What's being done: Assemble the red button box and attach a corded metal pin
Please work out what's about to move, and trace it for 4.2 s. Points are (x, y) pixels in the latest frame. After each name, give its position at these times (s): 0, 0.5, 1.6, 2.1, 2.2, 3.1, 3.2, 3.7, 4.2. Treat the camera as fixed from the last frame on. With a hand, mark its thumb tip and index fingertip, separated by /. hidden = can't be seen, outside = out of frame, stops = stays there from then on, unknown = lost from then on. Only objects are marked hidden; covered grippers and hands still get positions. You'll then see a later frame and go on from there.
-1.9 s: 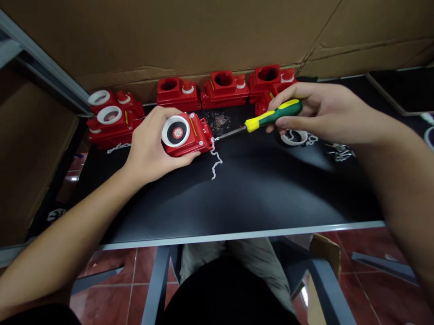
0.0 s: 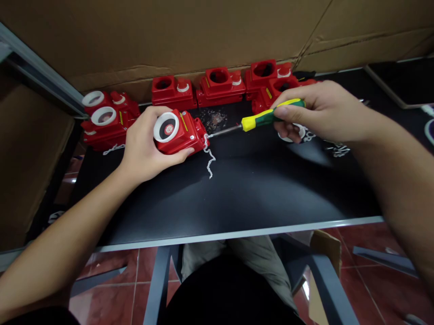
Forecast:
red button box with white ring: (180, 134) (180, 134) (182, 135) (183, 136) (183, 136) (184, 137) (185, 138) stops
green and yellow screwdriver: (256, 121) (257, 121) (258, 122) (257, 125) (258, 127) (257, 128) (257, 129) (259, 135) (256, 134)
left hand: (193, 156)/(174, 121) (195, 155)/(177, 123) (195, 156)/(179, 123) (193, 155)/(180, 123) (193, 156)/(180, 124) (193, 156)/(182, 125) (194, 156)/(183, 125) (195, 159)/(184, 125) (196, 160)/(187, 127)
right hand: (271, 112)/(276, 127) (268, 131)/(271, 112) (267, 133)/(266, 113) (264, 126)/(269, 126) (262, 124)/(276, 134) (261, 136)/(263, 127) (259, 131)/(266, 131) (257, 148)/(262, 131) (256, 142)/(258, 137)

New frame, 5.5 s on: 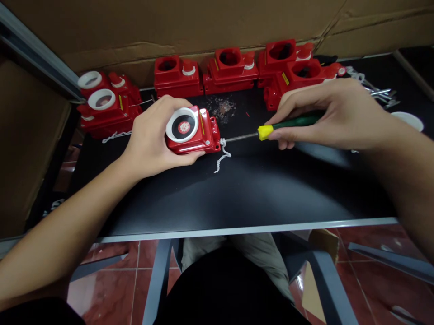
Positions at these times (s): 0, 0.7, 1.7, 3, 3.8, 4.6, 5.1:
green and yellow screwdriver: (273, 131) (269, 135) (270, 136) (272, 114) (282, 120) (273, 121) (273, 123)
white cord: (224, 155) (223, 158) (220, 155) (249, 139) (234, 137) stops
left hand: (203, 154)/(197, 116) (203, 154)/(197, 118) (201, 154)/(195, 119) (207, 155)/(193, 112) (201, 150)/(188, 111) (201, 150)/(194, 109) (202, 154)/(197, 112)
right hand: (265, 144)/(269, 135) (260, 142)/(261, 134) (264, 152)/(269, 131) (238, 142)/(240, 125) (270, 136)/(263, 122) (264, 135)/(261, 120) (263, 138)/(261, 125)

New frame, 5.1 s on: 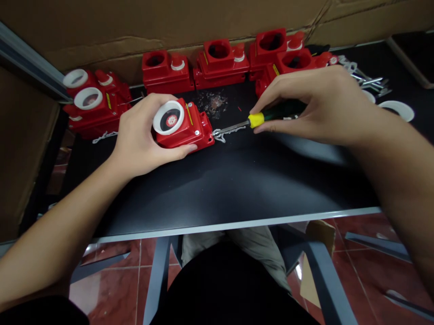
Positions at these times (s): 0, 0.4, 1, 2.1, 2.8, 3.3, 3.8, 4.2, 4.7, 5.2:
red button box with white ring: (182, 125) (185, 132) (182, 126) (179, 121) (178, 122) (180, 122) (174, 115) (177, 120) (180, 122) (181, 126)
green and yellow screwdriver: (262, 117) (263, 127) (262, 117) (262, 103) (261, 100) (262, 108) (276, 89) (244, 123) stops
white cord: (227, 134) (226, 136) (222, 136) (220, 137) (219, 136) (220, 136) (218, 133) (216, 137) (247, 111) (234, 134)
left hand: (193, 152)/(186, 108) (199, 157)/(192, 116) (196, 149)/(186, 110) (195, 142)/(178, 105) (194, 142)/(178, 103) (196, 145)/(178, 104) (190, 137)/(169, 98) (191, 142)/(172, 97) (195, 149)/(179, 100) (194, 147)/(182, 101)
right hand: (253, 133)/(251, 120) (256, 139)/(249, 130) (263, 127)/(267, 114) (268, 116)/(268, 99) (271, 113)/(275, 92) (268, 103)/(283, 115) (277, 94)/(279, 81) (253, 127)/(247, 117) (257, 97)/(255, 126) (253, 135)/(271, 138)

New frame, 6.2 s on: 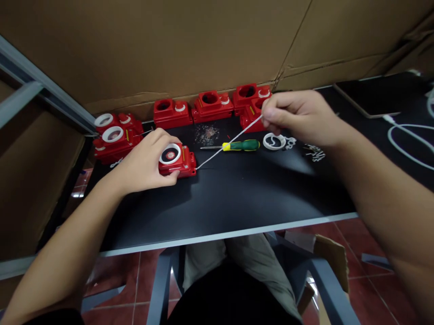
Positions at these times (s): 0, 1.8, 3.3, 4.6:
white cord: (229, 143) (215, 164) (221, 159) hidden
left hand: (177, 171)/(182, 147) (236, 162)/(233, 172) (238, 152)/(236, 160) (242, 152)/(235, 157)

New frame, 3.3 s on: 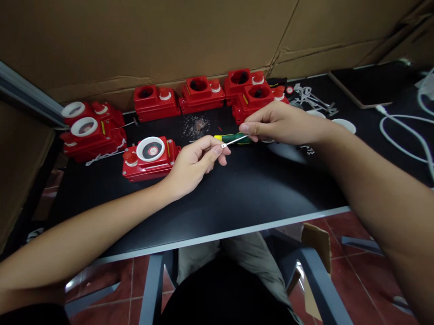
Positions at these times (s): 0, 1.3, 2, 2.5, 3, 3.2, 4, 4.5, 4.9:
white cord: (212, 155) hidden hidden hidden hidden hidden (198, 171) stops
metal pin with eyelet: (236, 140) (238, 138) (238, 139) (238, 139) (238, 137) (238, 137) (225, 133) (228, 134) (232, 128)
left hand: (230, 147)/(227, 156) (234, 147)/(226, 152) (233, 147)/(228, 154) (233, 146)/(229, 153) (231, 143)/(229, 153) (230, 143)/(229, 154) (221, 132)/(207, 153) (226, 133)/(209, 152) (226, 131)/(219, 147)
right hand: (232, 135)/(257, 143) (236, 130)/(256, 142) (235, 130)/(256, 141) (234, 132)/(257, 141) (236, 128)/(258, 139) (237, 126)/(259, 138) (227, 121)/(246, 142) (225, 127)/(249, 141) (232, 119)/(254, 136)

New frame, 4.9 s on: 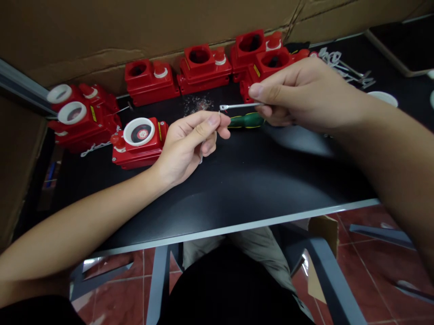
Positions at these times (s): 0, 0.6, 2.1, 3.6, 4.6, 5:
white cord: (201, 159) (202, 159) (203, 159) (230, 146) (227, 159) (228, 163)
metal pin with eyelet: (241, 106) (241, 109) (246, 114) (250, 134) (252, 133) (254, 124)
left hand: (232, 109)/(224, 131) (237, 112)/(224, 131) (240, 120)/(232, 128) (235, 145)/(235, 154) (222, 151)/(228, 147) (227, 162)/(228, 164)
right hand: (242, 90)/(267, 116) (238, 96)/(267, 117) (248, 102)/(275, 122) (247, 123)/(276, 133) (250, 122)/(278, 130) (255, 109)/(283, 120)

